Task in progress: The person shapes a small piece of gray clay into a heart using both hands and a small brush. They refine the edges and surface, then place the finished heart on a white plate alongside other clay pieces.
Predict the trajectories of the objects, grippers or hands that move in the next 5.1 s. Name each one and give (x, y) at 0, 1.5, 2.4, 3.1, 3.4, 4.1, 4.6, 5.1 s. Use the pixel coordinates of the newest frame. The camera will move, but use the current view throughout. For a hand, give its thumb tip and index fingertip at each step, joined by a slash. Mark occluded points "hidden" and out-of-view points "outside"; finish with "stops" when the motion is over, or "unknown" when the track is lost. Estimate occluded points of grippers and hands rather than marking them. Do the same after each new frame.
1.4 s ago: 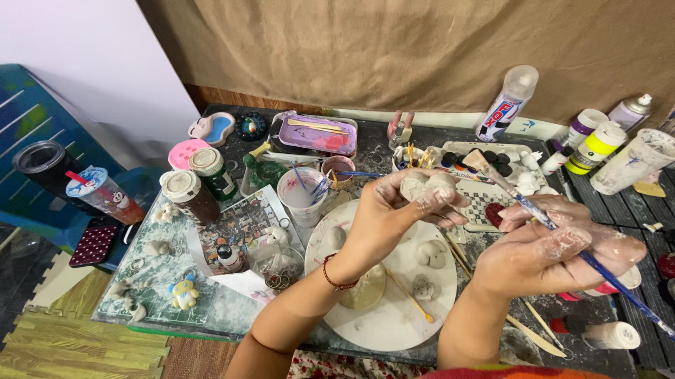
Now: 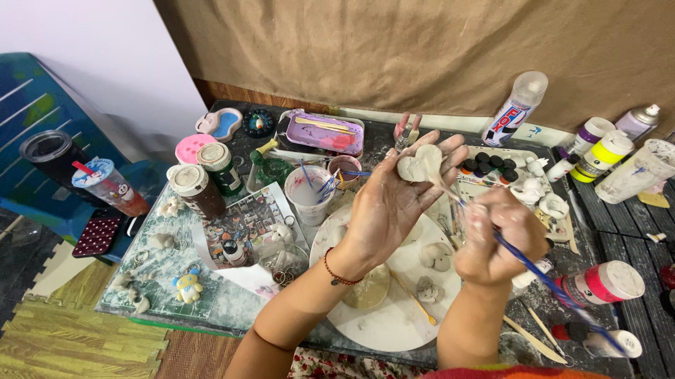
gray clay heart: (421, 165) (421, 167) (427, 199) (433, 196) (436, 200) (437, 199) (443, 189) (447, 186)
blue-handled flat paintbrush: (522, 260) (570, 265) (516, 210) (532, 213) (534, 214) (532, 211) (518, 207) (511, 205)
left hand: (393, 145)/(439, 129) (410, 160)/(442, 130) (425, 204)/(431, 139) (428, 206)/(437, 184) (428, 208)/(438, 188) (430, 205)/(444, 185) (416, 189)/(441, 171) (413, 174)/(451, 160)
right hand: (483, 210)/(490, 219) (532, 211)/(533, 215) (424, 219)/(498, 196) (457, 210)/(510, 214) (469, 202)/(514, 213) (479, 186)/(512, 207) (448, 196)/(496, 201) (472, 181)/(496, 199)

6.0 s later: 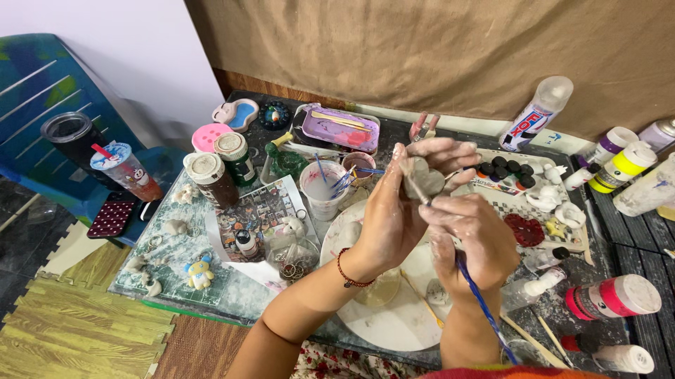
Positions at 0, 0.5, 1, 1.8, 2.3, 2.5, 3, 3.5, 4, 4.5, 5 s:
gray clay heart: (423, 179) (424, 180) (427, 184) (438, 190) (424, 185) (424, 186) (418, 185) (420, 182) (425, 186) (425, 184) (373, 148)
blue-handled flat paintbrush: (462, 267) (502, 287) (523, 277) (526, 285) (519, 301) (504, 274) (497, 272) (499, 281) (528, 286) (533, 284) (523, 210)
left hand: (394, 150)/(449, 144) (405, 146)/(458, 151) (411, 153)/(463, 147) (434, 177)/(473, 177) (407, 167)/(455, 166) (394, 167)/(453, 170) (385, 173)/(451, 168) (400, 168)/(444, 165) (408, 159)/(460, 150) (420, 162)/(451, 135) (357, 125)/(382, 121)
right hand: (437, 231)/(439, 221) (509, 250)/(476, 230) (511, 254)/(478, 250) (534, 258)/(492, 237) (511, 267)/(473, 241) (503, 256)/(492, 235) (507, 252)/(494, 230) (489, 247)/(466, 232) (506, 248)/(472, 241) (510, 245)/(485, 236) (505, 177)/(489, 191)

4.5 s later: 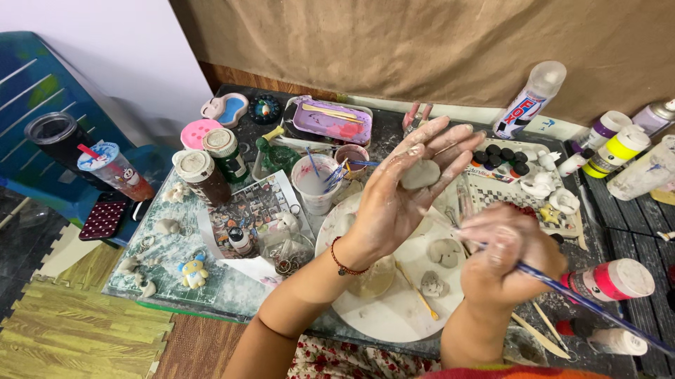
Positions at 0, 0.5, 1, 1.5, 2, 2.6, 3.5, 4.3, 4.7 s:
gray clay heart: (420, 174) (366, 138) (296, 109) (342, 109) (404, 150) (412, 154) (411, 157) (398, 152) (356, 121)
blue-handled flat paintbrush: (530, 272) (516, 197) (342, 167) (468, 167) (471, 248) (481, 265) (492, 274) (482, 252) (473, 224)
left hand: (414, 150)/(445, 122) (349, 114)/(374, 109) (270, 96)/(285, 63) (316, 83)/(351, 54) (384, 123)/(434, 103) (394, 126)/(439, 111) (392, 131)/(441, 104) (379, 122)/(426, 92) (323, 111)/(347, 70)
right hand: (507, 233)/(481, 225) (501, 164)/(484, 178) (329, 172)/(337, 169) (492, 154)/(488, 166) (459, 241)/(483, 234) (470, 248)/(487, 250) (483, 257)/(513, 244) (474, 231)/(483, 237) (445, 204)/(449, 198)

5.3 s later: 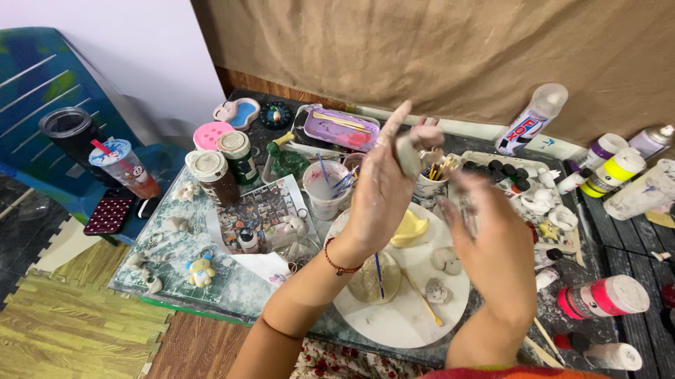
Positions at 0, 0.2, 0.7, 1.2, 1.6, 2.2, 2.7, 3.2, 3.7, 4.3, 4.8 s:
gray clay heart: (407, 157) (445, 191) (474, 208) (477, 220) (477, 220) (478, 241) (489, 254) (482, 233) (454, 216) (449, 215) (438, 213)
left hand: (379, 136)/(412, 105) (416, 163)/(455, 137) (456, 196)/(482, 191) (457, 206)/(487, 206) (458, 205)/(487, 207) (469, 224)/(486, 223) (469, 250)/(489, 232) (465, 217)/(502, 216) (435, 190)/(470, 184) (441, 180)/(484, 203) (438, 179)/(486, 147)
right hand: (436, 211)/(448, 176) (420, 225)/(456, 163) (462, 237)/(482, 188) (470, 255)/(494, 212) (463, 261)/(489, 232) (471, 290)/(497, 218) (505, 302)/(498, 248) (510, 233)/(489, 214) (431, 228)/(466, 198) (452, 223)/(479, 177) (444, 200)/(450, 191)

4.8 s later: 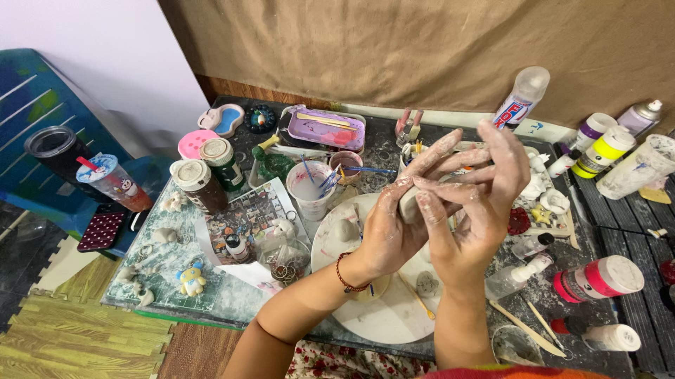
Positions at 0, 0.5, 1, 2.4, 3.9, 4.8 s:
gray clay heart: (411, 205) (403, 205) (395, 200) (392, 195) (383, 193) (454, 211)
left hand: (407, 172)/(455, 135) (388, 180)/(430, 130) (383, 168)/(431, 129) (376, 152)/(441, 138) (362, 167)/(413, 119) (443, 216)/(452, 167)
right hand: (416, 192)/(422, 182) (404, 195)/(405, 189) (408, 195)/(414, 183) (399, 214)/(408, 182) (384, 216)/(414, 183) (437, 242)/(450, 191)

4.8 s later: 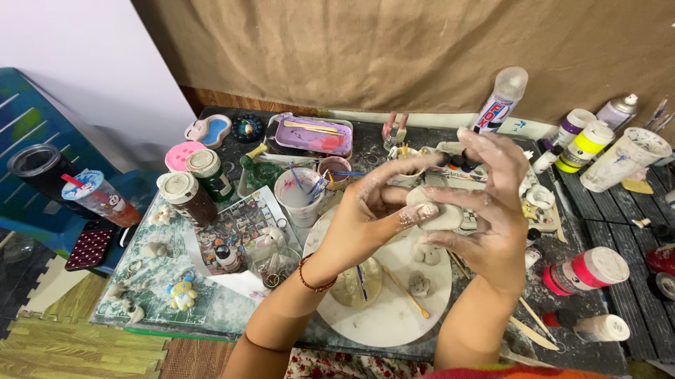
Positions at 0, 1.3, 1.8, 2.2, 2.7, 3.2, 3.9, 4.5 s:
gray clay heart: (435, 210) (434, 218) (436, 209) (431, 204) (427, 217) (431, 189) (433, 204) (425, 202)
left hand: (424, 214)/(432, 165) (424, 223)/(444, 190) (424, 203)/(448, 183) (421, 199)/(446, 180) (424, 215)/(451, 198) (414, 179)/(448, 176) (424, 192)/(458, 180) (416, 189)/(449, 171)
right hand: (419, 241)/(429, 190) (453, 224)/(454, 205) (417, 236)/(446, 190) (421, 232)/(439, 189) (436, 225)/(449, 206) (417, 239)/(449, 179) (431, 211)/(450, 196) (409, 225)/(434, 190)

